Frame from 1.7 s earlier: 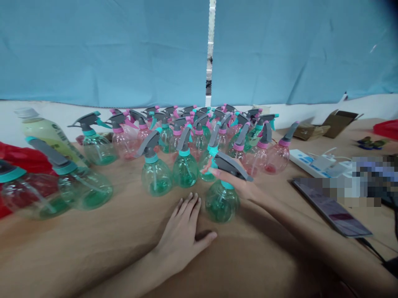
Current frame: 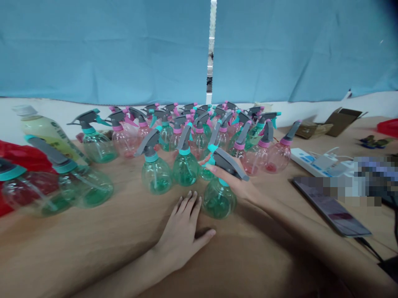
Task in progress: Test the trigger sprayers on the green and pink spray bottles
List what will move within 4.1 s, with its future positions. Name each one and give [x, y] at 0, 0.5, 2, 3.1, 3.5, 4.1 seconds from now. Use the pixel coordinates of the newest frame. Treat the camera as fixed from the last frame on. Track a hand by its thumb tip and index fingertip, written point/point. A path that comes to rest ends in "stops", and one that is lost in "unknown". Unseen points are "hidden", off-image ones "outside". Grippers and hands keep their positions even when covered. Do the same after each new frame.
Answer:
right hand: [209, 169]/[205, 164] [210, 167]/[209, 170] [209, 172]/[205, 165] [210, 169]/[208, 173] [208, 172]/[205, 166] [208, 173]/[203, 165]

